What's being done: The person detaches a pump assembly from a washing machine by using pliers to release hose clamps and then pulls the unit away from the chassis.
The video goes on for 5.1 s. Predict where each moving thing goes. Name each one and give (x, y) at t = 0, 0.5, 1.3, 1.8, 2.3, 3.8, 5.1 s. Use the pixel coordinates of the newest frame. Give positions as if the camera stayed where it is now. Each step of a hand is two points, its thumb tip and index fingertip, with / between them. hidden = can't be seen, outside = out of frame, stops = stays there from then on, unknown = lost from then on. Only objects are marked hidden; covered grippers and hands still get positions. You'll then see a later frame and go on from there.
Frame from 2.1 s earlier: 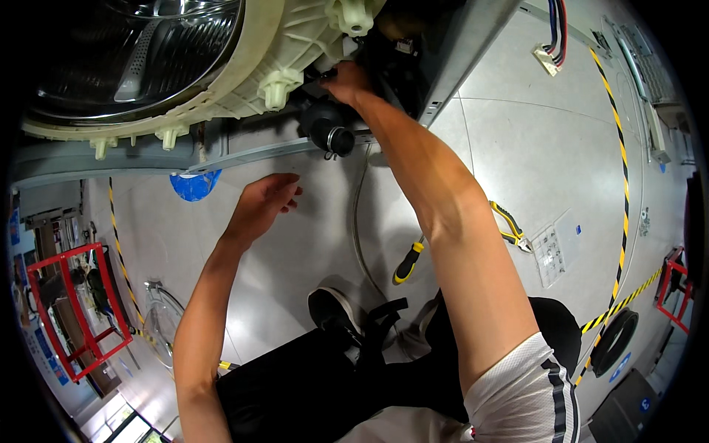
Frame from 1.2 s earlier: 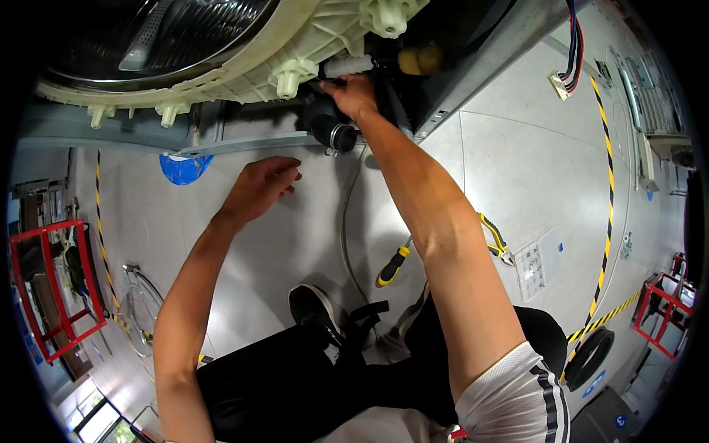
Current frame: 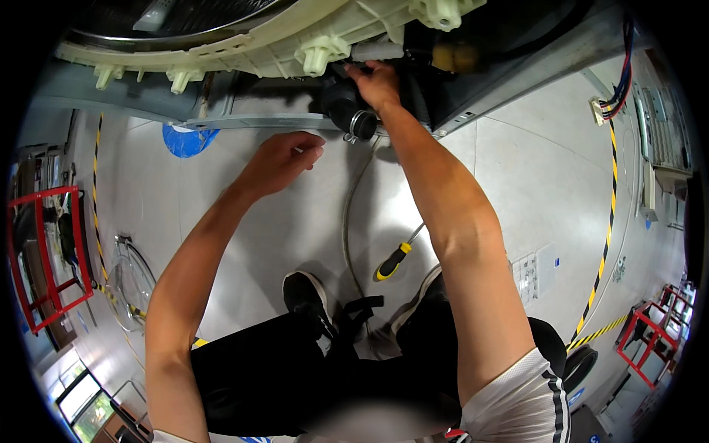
left hand: (320, 154)/(320, 147) (314, 147)/(313, 149) (351, 100)/(343, 80) (397, 64)/(382, 41) (392, 74)/(391, 50) (385, 87)/(391, 55) (380, 85)/(390, 58)
right hand: (341, 67)/(364, 64) (342, 65)/(357, 63) (340, 64)/(354, 61) (355, 79)/(367, 67) (385, 86)/(389, 78) (396, 84)/(395, 90) (393, 91)/(401, 91)

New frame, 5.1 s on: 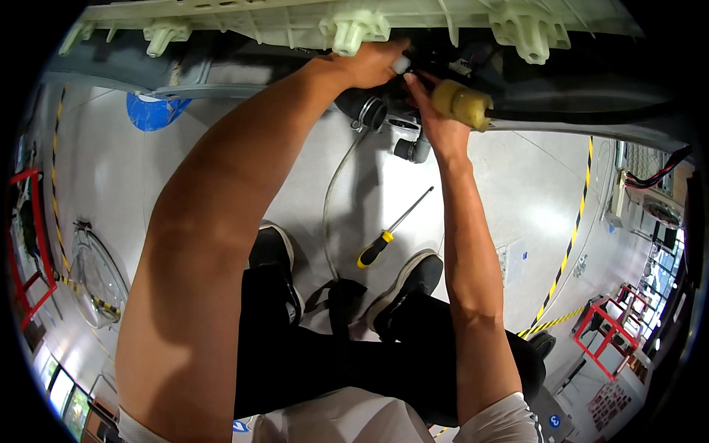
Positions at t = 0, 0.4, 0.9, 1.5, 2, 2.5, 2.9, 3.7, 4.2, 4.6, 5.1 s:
yellow and black pliers: hidden hidden (475, 236) (475, 236) (475, 236) (475, 236) (475, 236) (493, 234) (467, 191) (400, 134) (416, 129)
left hand: (387, 68)/(402, 41) (386, 65)/(397, 42) (391, 63)/(396, 44) (387, 62)/(396, 43) (390, 61)/(397, 39) (392, 64)/(397, 42) (385, 55)/(395, 34) (388, 59)/(394, 41) (399, 64)/(407, 41) (403, 61)/(408, 40) (400, 54)/(401, 37)
right hand: (407, 80)/(412, 80) (404, 76)/(402, 78) (405, 78)/(402, 76) (406, 73)/(406, 74) (408, 72)/(408, 76) (394, 158)/(392, 140) (472, 224)/(482, 227) (471, 253)/(492, 231) (477, 256)/(447, 236) (418, 205)/(392, 167) (404, 190)/(396, 141)

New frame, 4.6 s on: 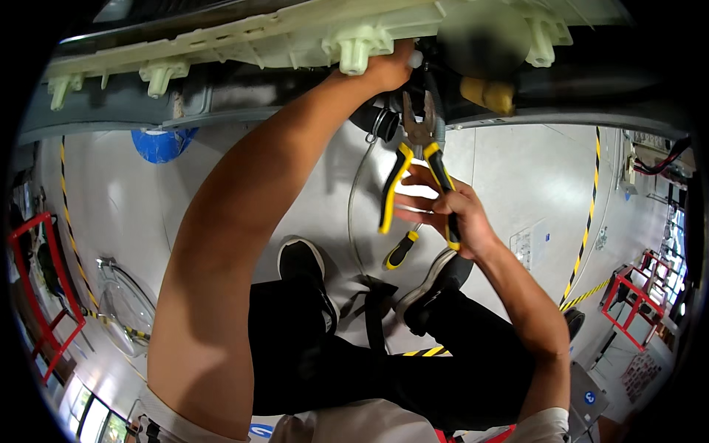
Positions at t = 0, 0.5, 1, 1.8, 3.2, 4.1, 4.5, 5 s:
yellow and black pliers: (419, 154) (432, 143) (424, 140) (414, 133) (398, 142) (398, 163) (402, 161) (396, 157)
left hand: (402, 62)/(404, 40) (398, 56)/(396, 39) (401, 58)/(399, 42) (399, 74)/(399, 46) (391, 72)/(389, 48) (397, 77)/(395, 53) (393, 71)/(392, 46) (378, 60)/(383, 41)
right hand: (439, 207)/(409, 171) (424, 193)/(409, 145) (404, 173)/(418, 130) (400, 164)/(408, 128) (376, 168)/(388, 127) (377, 163)/(386, 147) (377, 161)/(374, 153) (368, 167)/(370, 161)

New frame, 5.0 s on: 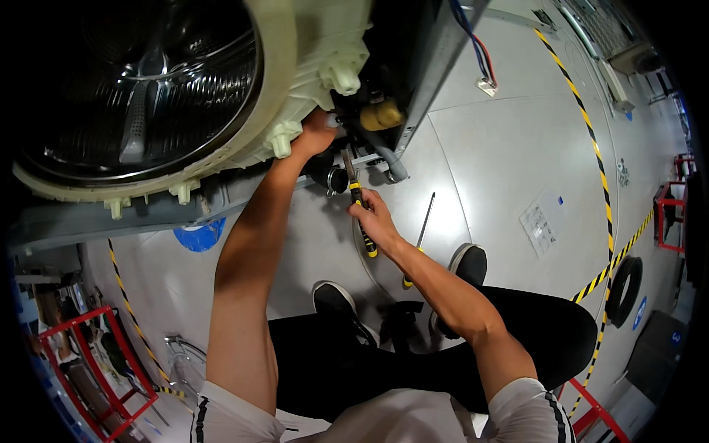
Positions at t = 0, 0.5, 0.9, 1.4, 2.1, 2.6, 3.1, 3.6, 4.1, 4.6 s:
yellow and black pliers: (357, 194) (359, 194) (369, 185) (359, 167) (358, 168) (353, 171) (355, 172) (361, 162) (357, 154) (363, 159)
left hand: (331, 124)/(328, 108) (332, 127)/(329, 110) (338, 122)/(333, 110) (334, 124)/(333, 106) (332, 121)/(332, 105) (332, 122)/(333, 107) (332, 123)/(333, 107) (339, 122)/(334, 108) (336, 117)/(320, 92) (333, 124)/(326, 106)
right hand: (350, 209)/(352, 204) (353, 204)/(352, 201) (358, 200)/(365, 192) (350, 181)/(363, 172) (343, 178)/(363, 178) (337, 183)/(363, 193) (344, 189)/(357, 186) (354, 178)/(364, 181) (351, 185)/(362, 173) (358, 188)/(367, 174)

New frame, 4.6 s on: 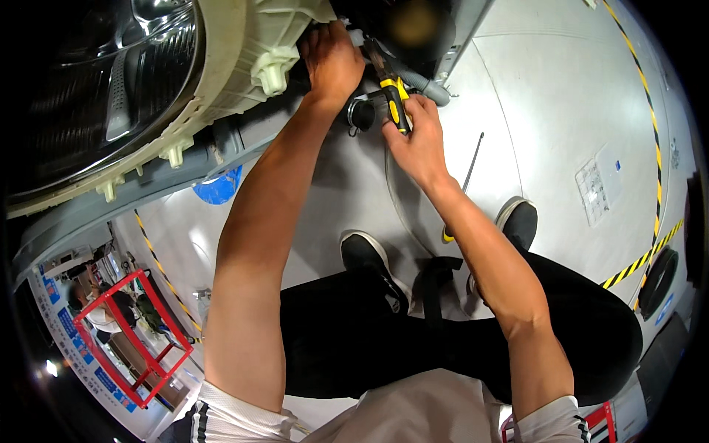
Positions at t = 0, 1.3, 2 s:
right hand: (387, 124)/(398, 107) (387, 121)/(401, 105) (385, 112)/(412, 88)

